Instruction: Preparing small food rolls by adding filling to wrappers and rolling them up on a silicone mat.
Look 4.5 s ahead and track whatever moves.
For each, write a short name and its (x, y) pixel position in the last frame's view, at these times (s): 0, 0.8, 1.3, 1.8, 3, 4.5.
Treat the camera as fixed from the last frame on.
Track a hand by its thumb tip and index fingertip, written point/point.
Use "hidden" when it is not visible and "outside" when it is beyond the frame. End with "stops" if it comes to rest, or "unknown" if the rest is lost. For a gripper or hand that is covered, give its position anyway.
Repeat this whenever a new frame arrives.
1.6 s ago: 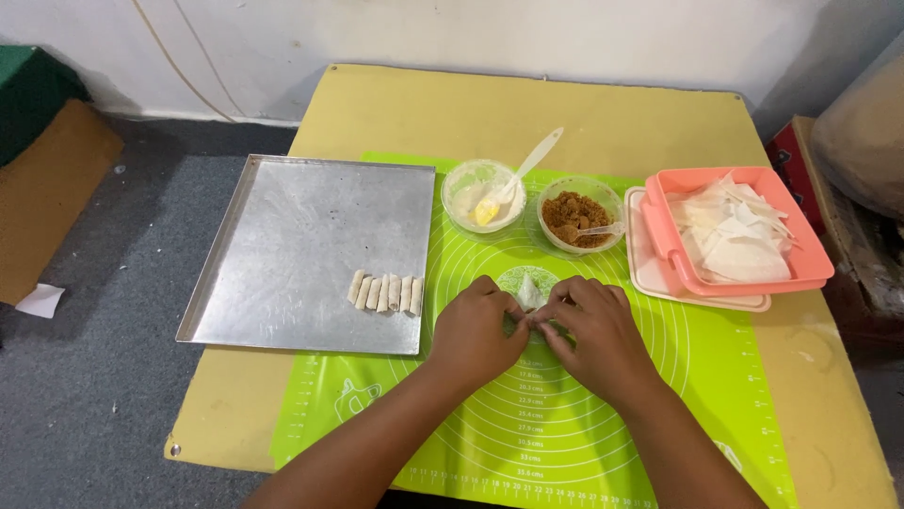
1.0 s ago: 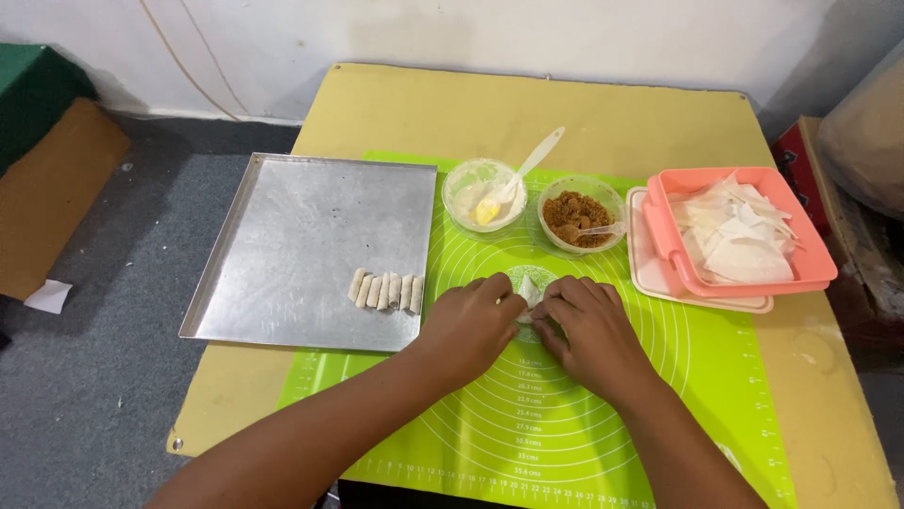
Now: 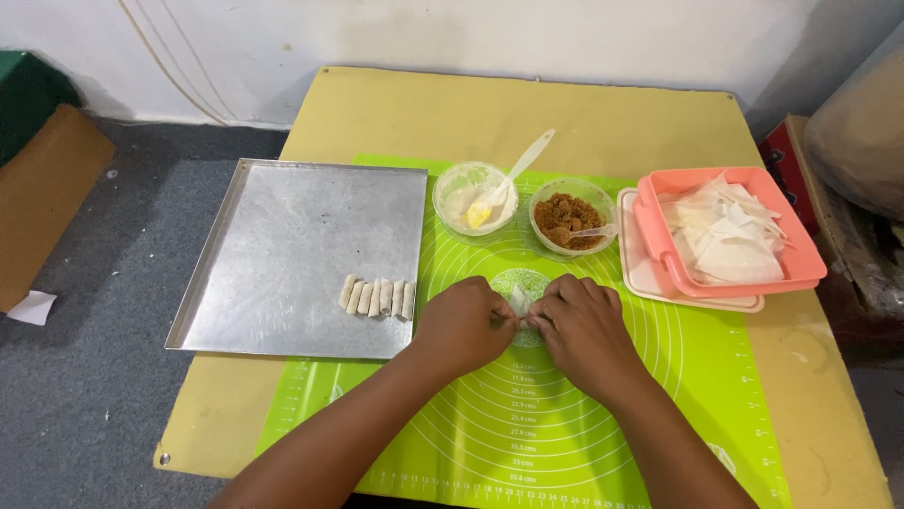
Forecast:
left hand: (510, 321)/(502, 325) (513, 321)/(514, 321) (511, 318)/(506, 315) (510, 313)/(507, 311) (510, 312)/(502, 313) (507, 301)/(505, 297)
right hand: (538, 322)/(538, 322) (541, 322)/(539, 316) (540, 322)/(533, 315) (542, 314)/(536, 306) stops

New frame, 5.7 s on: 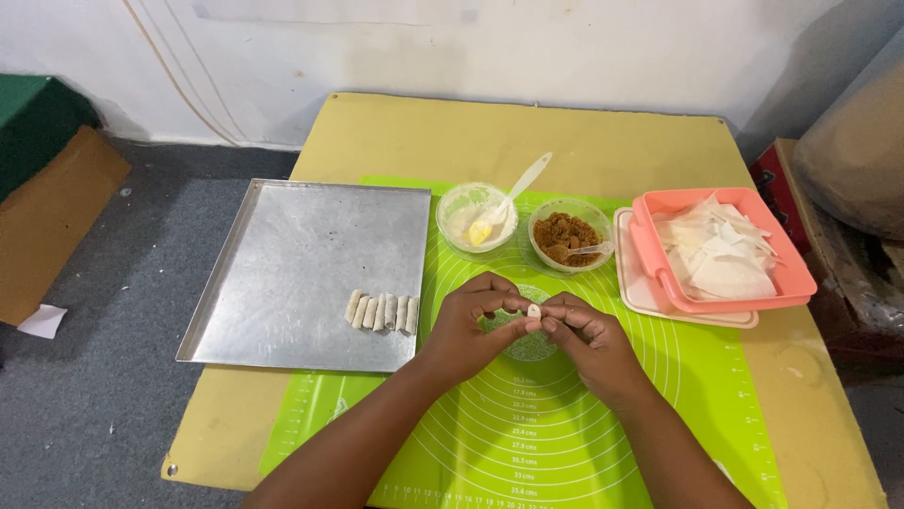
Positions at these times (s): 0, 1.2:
small white filled wrapper roll: (534, 312) (337, 311)
left hand: (537, 321)/(534, 307) (327, 308)/(327, 305)
right hand: (544, 321)/(529, 315) (418, 327)/(410, 314)

